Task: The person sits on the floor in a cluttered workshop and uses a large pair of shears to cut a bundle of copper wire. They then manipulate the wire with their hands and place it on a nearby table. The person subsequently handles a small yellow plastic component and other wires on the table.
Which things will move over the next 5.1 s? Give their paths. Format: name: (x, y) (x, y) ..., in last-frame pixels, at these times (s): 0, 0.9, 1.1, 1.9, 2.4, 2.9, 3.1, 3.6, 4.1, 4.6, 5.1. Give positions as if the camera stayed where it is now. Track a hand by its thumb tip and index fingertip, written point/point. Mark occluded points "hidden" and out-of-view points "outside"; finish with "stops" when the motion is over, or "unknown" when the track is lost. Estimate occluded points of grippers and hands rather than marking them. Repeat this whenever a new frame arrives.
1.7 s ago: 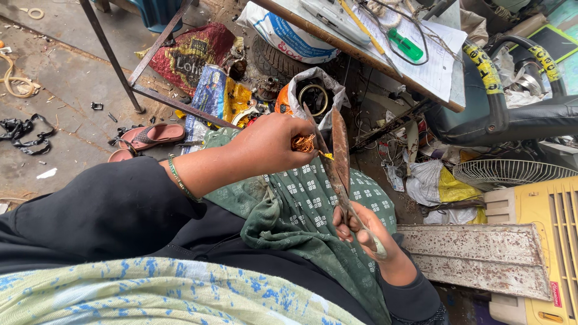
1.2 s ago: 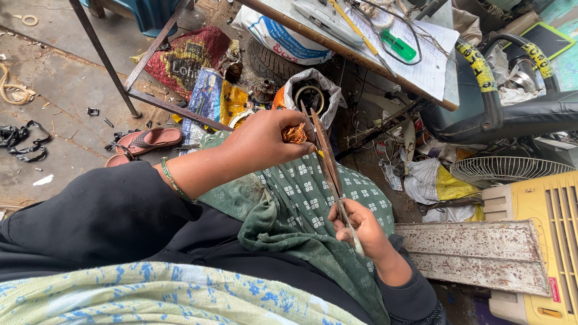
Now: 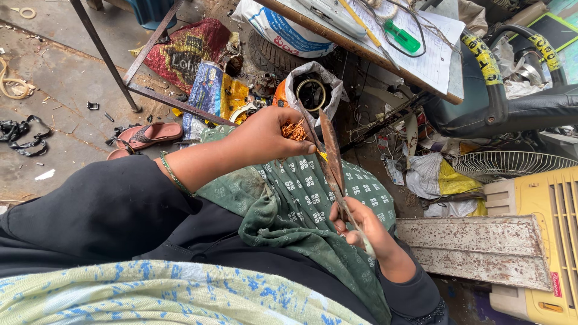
bundle of copper wire: (294, 132) (296, 131) (295, 131) (295, 135) (294, 135) (295, 136) (296, 139) (298, 141) stops
right hand: (352, 239)/(332, 217) (352, 238)/(331, 217) (361, 234)/(332, 220) (347, 238)/(333, 218) (343, 234)/(335, 218) (341, 234)/(334, 218) (348, 240)/(328, 215) (339, 236)/(333, 217) (336, 235)/(331, 216) (335, 233)/(331, 214) (330, 214)/(332, 210)

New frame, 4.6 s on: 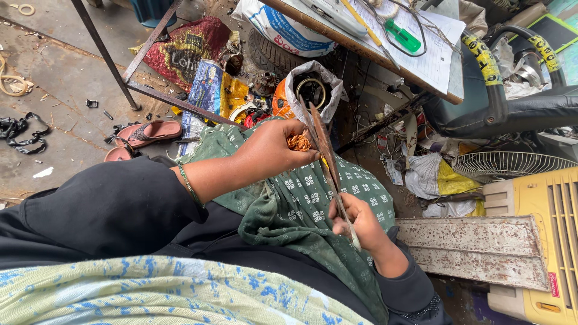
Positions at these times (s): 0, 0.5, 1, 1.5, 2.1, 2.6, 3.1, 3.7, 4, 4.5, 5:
large rusty metal shears: (334, 187) (338, 184) (310, 196) (321, 199) stops
bundle of copper wire: (299, 142) (299, 142) (293, 122) (302, 154) (320, 175) (318, 172) (314, 152) (305, 154) (300, 149) (322, 164) (315, 166)
small yellow plastic piece: (324, 162) (325, 161) (330, 136) hidden hidden hidden (347, 176) (361, 172) (356, 171) (367, 168) (355, 175)
left hand: (315, 158)/(308, 145) (316, 158)/(309, 141) (319, 136)/(317, 117) (315, 126)/(329, 131) (333, 198)/(341, 161) (319, 171)/(325, 146) (320, 160)/(323, 155) (323, 162)/(320, 147) (321, 153)/(305, 166) (319, 166)/(327, 161) (328, 176)/(329, 174)
right hand: (335, 232)/(330, 213) (330, 213)/(332, 209) (325, 232)/(335, 213) (330, 218)/(334, 183) (334, 178)/(341, 167) (312, 195)/(328, 161) (329, 183)/(343, 162) (338, 181)/(358, 160) (337, 182)/(356, 161) (340, 182)/(362, 159) (329, 187)/(350, 163)

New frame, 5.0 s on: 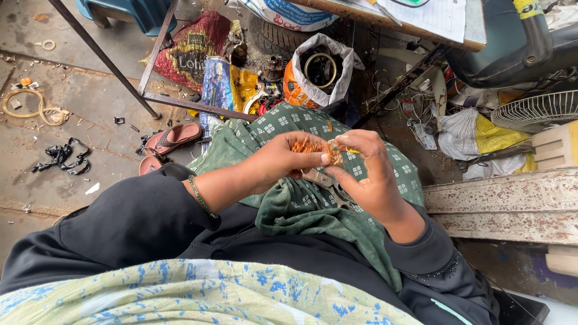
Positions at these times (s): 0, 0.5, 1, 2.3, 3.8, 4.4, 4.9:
bundle of copper wire: (312, 149) (316, 138) (313, 142) (286, 128) hidden (347, 148) (333, 148)
small yellow plastic piece: (353, 152) (389, 147) hidden hidden hidden hidden hidden
left hand: (327, 158)/(331, 154) (317, 136)/(319, 135) (318, 138)/(319, 135) (296, 114)/(297, 116) (353, 184)/(338, 135) (359, 167)/(352, 109) (334, 130)/(329, 135)
right hand: (329, 168)/(343, 141) (369, 146)/(374, 128) (337, 167)/(335, 143) (335, 156)/(333, 149) (344, 179)/(337, 169) (360, 153)/(356, 148) (336, 167)/(335, 158)

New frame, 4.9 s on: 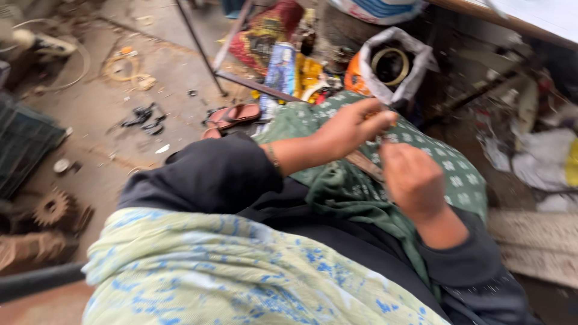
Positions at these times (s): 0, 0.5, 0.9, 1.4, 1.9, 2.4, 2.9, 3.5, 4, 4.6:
bundle of copper wire: (387, 138) (370, 134) (372, 126) (361, 128) (392, 122) (381, 124) (375, 119) (383, 118) (401, 171) (397, 161)
left hand: (392, 118)/(384, 124) (371, 126)/(381, 120) (378, 129)/(381, 115) (372, 118)/(372, 121) (381, 131)/(385, 115) (375, 127)/(383, 118) (372, 115)/(382, 105) (378, 111)/(389, 107) (395, 169)/(405, 165) (395, 139)/(411, 144)
right hand: (387, 157)/(387, 147) (383, 150)/(387, 137) (388, 144)/(392, 133) (364, 156)/(374, 129) (411, 132)/(409, 129) (390, 140)/(392, 138) (398, 150)/(399, 143) (420, 146)/(424, 143) (419, 160)/(427, 154) (394, 175)/(405, 143)

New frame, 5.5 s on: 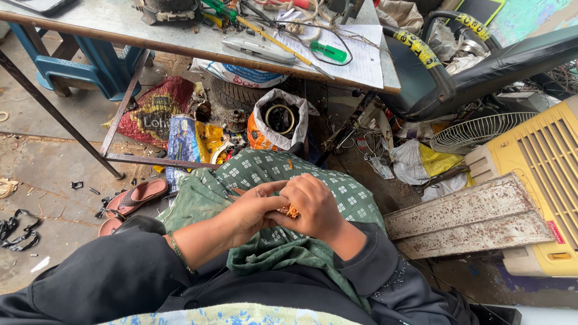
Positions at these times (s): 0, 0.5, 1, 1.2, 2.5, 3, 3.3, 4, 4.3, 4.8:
bundle of copper wire: (290, 211) (296, 208) (321, 190) (322, 194) (338, 207) (336, 207) (334, 208) (331, 208) (337, 207) (345, 205)
left hand: (286, 200)/(294, 185) (286, 189)/(297, 183) (280, 175)/(292, 174) (297, 180)/(307, 168) (339, 177)/(347, 143) (352, 200)/(367, 199) (350, 193)/(362, 188) (323, 170)/(334, 130) (322, 173)/(330, 135) (306, 160)/(337, 139)
right hand: (270, 214)/(285, 190) (275, 202)/(295, 195) (298, 187)/(312, 185) (301, 195)/(314, 191) (351, 204)/(323, 195) (364, 214)/(370, 184) (365, 223)/(378, 189) (340, 224)/(323, 167) (333, 211)/(313, 191) (372, 199)/(343, 189)

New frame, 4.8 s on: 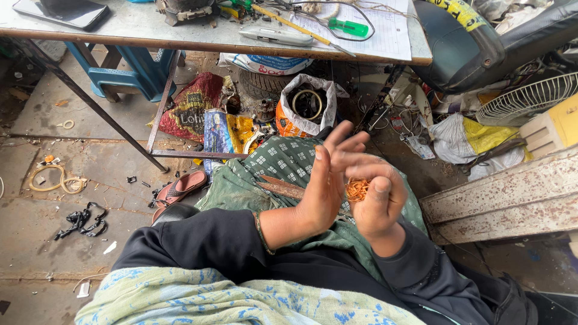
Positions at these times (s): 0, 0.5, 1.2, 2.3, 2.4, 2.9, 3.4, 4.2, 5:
bundle of copper wire: (358, 190) (343, 195) hidden hidden hidden hidden hidden hidden hidden
left hand: (314, 146)/(349, 121) (357, 165)/(357, 125) (358, 156)/(365, 128) (362, 181)/(364, 136) (360, 183)/(363, 138) (357, 218)/(368, 177) (346, 185)/(367, 144) (365, 249)/(389, 215) (367, 282)/(389, 216)
right hand: (385, 183)/(355, 173) (359, 171)/(379, 138) (364, 168)/(379, 122) (367, 198)/(361, 148) (368, 198)/(356, 149) (373, 233)/(366, 193) (362, 213)/(382, 134) (393, 241)/(390, 159) (361, 203)/(373, 140)

